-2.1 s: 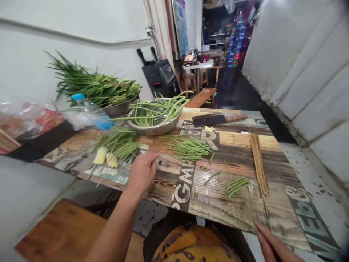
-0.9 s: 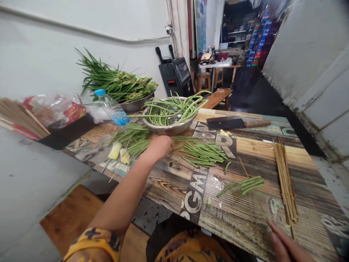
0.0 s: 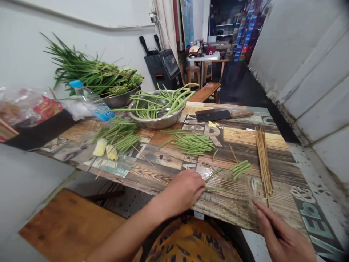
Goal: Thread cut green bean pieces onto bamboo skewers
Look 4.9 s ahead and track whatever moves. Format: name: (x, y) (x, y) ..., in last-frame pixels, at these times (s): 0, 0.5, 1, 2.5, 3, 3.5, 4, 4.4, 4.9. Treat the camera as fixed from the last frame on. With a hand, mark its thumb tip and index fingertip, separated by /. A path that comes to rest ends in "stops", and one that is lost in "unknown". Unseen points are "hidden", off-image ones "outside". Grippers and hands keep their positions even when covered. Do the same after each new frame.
bamboo skewer with green bean pieces: (241, 170) (241, 170) (248, 174) (237, 212) (236, 212) (236, 212) (235, 211) (227, 197) (227, 194)
cut green bean piece: (213, 175) (213, 175) (213, 175) (224, 184) (224, 184) (225, 185) (226, 184) (228, 185) hidden
curved green bean piece: (214, 154) (210, 155) (215, 156) (221, 175) (221, 175) (221, 175) (221, 175) (221, 175) (217, 174)
left hand: (203, 185)/(202, 188) (192, 159)/(193, 160) (211, 157)/(209, 158) (216, 184)/(218, 184) (216, 183)/(219, 184) (217, 183)/(220, 185) (217, 184)/(221, 187) (219, 185)/(222, 189) (209, 175)/(211, 174)
right hand: (259, 216)/(253, 202) (263, 217)/(255, 205) (270, 224)/(261, 210) outside/(263, 252) outside/(262, 254) outside/(261, 253) outside/(259, 249) (263, 254)/(246, 235) (258, 245)/(246, 238)

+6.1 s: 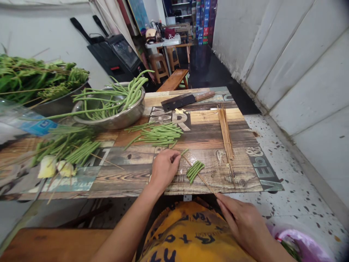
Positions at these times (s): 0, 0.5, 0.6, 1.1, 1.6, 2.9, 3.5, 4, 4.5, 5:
bamboo skewer with green bean pieces: (195, 171) (195, 172) (195, 171) (197, 172) (196, 172) (194, 165) (193, 167) (192, 167) stops
right hand: (224, 204)/(213, 195) (225, 204)/(214, 194) (225, 204)/(214, 194) (226, 207)/(214, 195) (225, 206)/(213, 195) (222, 198)/(212, 188) (221, 199)/(209, 187) (218, 198)/(207, 187) (218, 197)/(207, 187) (216, 196)/(206, 189)

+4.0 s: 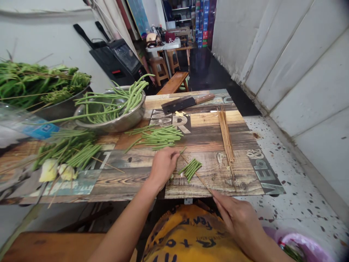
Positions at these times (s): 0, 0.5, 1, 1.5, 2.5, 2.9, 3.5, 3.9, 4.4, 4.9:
bamboo skewer with green bean pieces: (192, 170) (192, 170) (191, 168) (189, 160) (200, 165) (197, 166) (196, 166) (195, 170) stops
cut green bean piece: hidden hidden hidden hidden hidden hidden (166, 152) (180, 155) stops
left hand: (178, 154)/(181, 157) (178, 154)/(180, 158) (178, 154)/(180, 158) (181, 155)/(185, 159) (147, 138)/(148, 137) (148, 148)/(149, 145) (166, 153)/(168, 155) (175, 155)/(181, 152) (179, 155)/(181, 158) (178, 155)/(181, 157)
right hand: (219, 202)/(208, 190) (219, 201)/(207, 191) (217, 199)/(207, 193) (211, 185)/(204, 184) (228, 198)/(219, 189) (226, 197)/(216, 189) (224, 197)/(215, 189) (223, 201)/(212, 191) stops

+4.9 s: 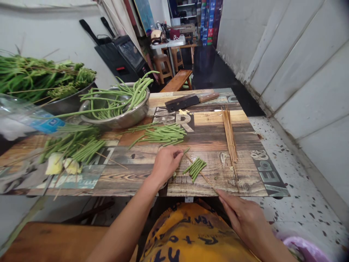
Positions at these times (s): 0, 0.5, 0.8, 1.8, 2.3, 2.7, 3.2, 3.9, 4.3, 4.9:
bamboo skewer with green bean pieces: (197, 169) (196, 169) (194, 166) (196, 164) (196, 165) (193, 172) (199, 162) (200, 175) stops
cut green bean piece: hidden hidden hidden (181, 144) (182, 156) (182, 156) (167, 159) (187, 157) stops
left hand: (181, 153)/(183, 156) (182, 154)/(184, 157) (182, 154)/(185, 157) (174, 148)/(176, 149) (166, 147)/(168, 148) (170, 145)/(171, 147) (170, 157)/(172, 157) (184, 159)/(187, 160) (184, 159)/(187, 161) (185, 159)/(187, 164)
right hand: (225, 202)/(215, 190) (224, 201)/(213, 192) (220, 196)/(210, 190) (224, 197)/(213, 188) (224, 197)/(215, 188) (221, 201)/(210, 194) (229, 196)/(221, 187) (233, 213)/(222, 202) stops

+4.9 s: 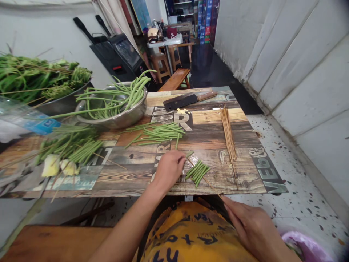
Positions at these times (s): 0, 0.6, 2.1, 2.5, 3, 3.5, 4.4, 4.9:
bamboo skewer with green bean pieces: (198, 173) (194, 165) (201, 173) (201, 174) (201, 174) (199, 173) (198, 168) hidden
left hand: (184, 158)/(186, 162) (185, 160)/(189, 162) (185, 158)/(188, 161) (185, 158)/(187, 162) (185, 159)/(187, 163) (186, 159)/(188, 163) (188, 159)/(189, 164) (117, 140)/(121, 138)
right hand: (233, 209)/(220, 199) (223, 197)/(212, 188) (237, 210)/(223, 199) (236, 212)/(223, 200) (236, 211)/(223, 200) (233, 209)/(220, 197) (233, 204)/(218, 193) unknown

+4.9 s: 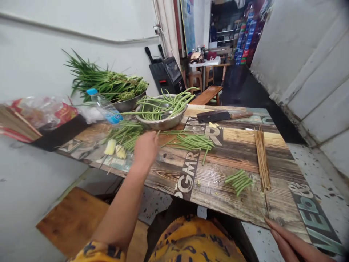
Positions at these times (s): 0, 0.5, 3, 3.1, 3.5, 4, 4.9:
bamboo skewer with green bean pieces: hidden hidden hidden (231, 178) (231, 191) (231, 194) (230, 196)
cut green bean piece: hidden hidden (166, 134) (183, 150) (220, 173) stops
left hand: (160, 140)/(161, 138) (184, 149)/(187, 150) (165, 140)/(167, 139) (183, 150)/(185, 149) (216, 176)/(218, 172) (216, 174)/(218, 174) (214, 173)/(217, 175)

